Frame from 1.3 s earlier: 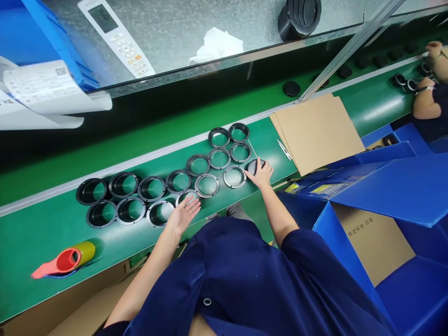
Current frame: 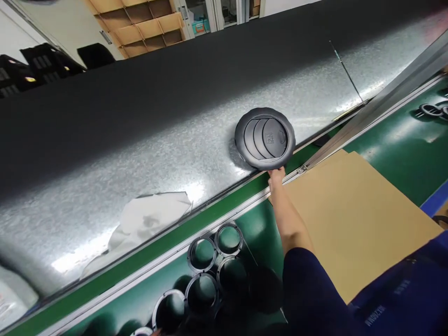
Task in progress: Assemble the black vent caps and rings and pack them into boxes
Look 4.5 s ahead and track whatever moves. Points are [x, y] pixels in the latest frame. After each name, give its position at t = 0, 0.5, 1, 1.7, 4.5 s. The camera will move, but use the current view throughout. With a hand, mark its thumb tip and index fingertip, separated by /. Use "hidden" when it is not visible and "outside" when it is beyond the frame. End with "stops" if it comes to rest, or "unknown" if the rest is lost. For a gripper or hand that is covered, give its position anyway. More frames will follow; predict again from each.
right hand: [270, 162]/[268, 166] outside outside unknown

